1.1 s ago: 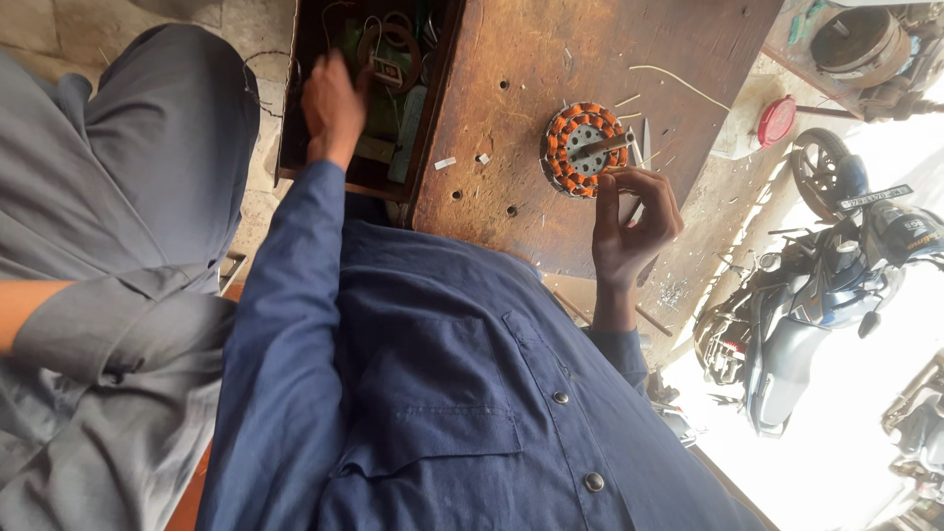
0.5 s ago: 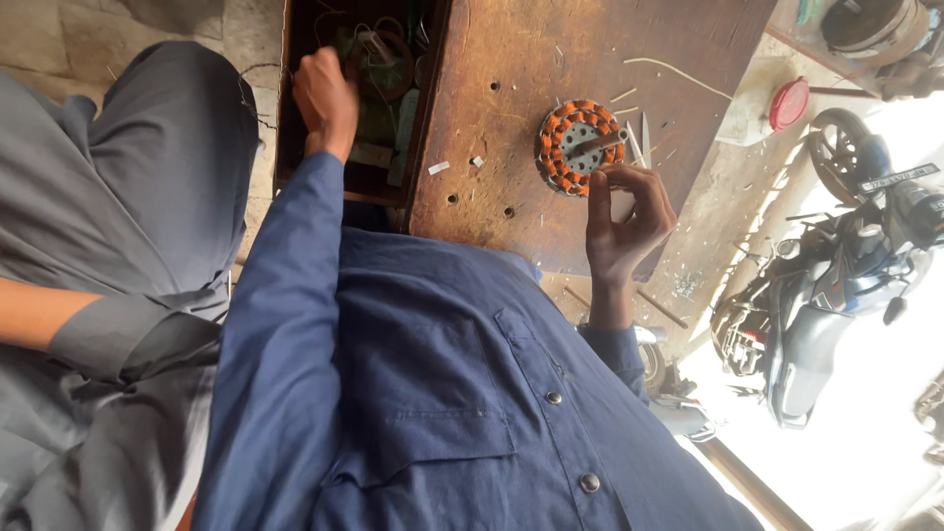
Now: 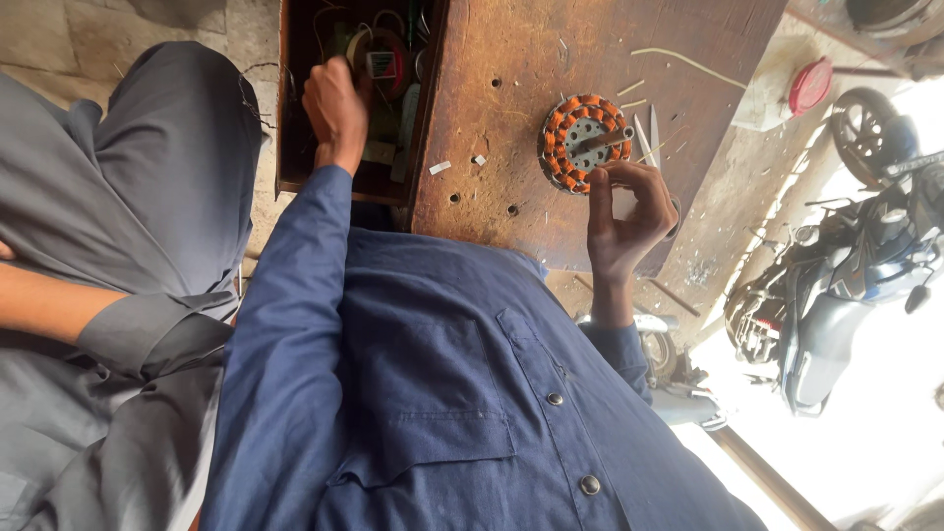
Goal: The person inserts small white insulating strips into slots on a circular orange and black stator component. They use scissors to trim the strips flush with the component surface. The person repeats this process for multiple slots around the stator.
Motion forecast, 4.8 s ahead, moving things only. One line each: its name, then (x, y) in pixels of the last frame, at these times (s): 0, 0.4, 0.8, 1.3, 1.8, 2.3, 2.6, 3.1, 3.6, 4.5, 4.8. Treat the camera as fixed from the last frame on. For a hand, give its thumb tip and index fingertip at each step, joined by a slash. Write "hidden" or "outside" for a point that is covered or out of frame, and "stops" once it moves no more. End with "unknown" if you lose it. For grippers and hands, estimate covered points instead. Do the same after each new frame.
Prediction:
green plastic bag: (375, 83) (370, 80) (370, 86) (344, 87) (371, 85) (374, 94) stops
left hand: (343, 53)/(349, 75) (343, 65)/(324, 43) (320, 67)/(325, 64) (390, 103)/(387, 88) (356, 55)/(340, 10) (339, 61)/(316, 22) (333, 31)/(314, 1) (317, 47)/(320, 38) (331, 96)/(331, 56) (352, 103)/(355, 103) (333, 94)/(333, 75)
right hand: (597, 168)/(605, 169) (594, 162)/(600, 162) (598, 158)/(602, 159) (600, 163)/(605, 165) (593, 158)/(599, 162) (586, 157)/(593, 161) (591, 156)/(598, 160) (585, 154)/(591, 157) (658, 158)/(659, 164) (656, 159)/(655, 164) (667, 154)/(666, 162)

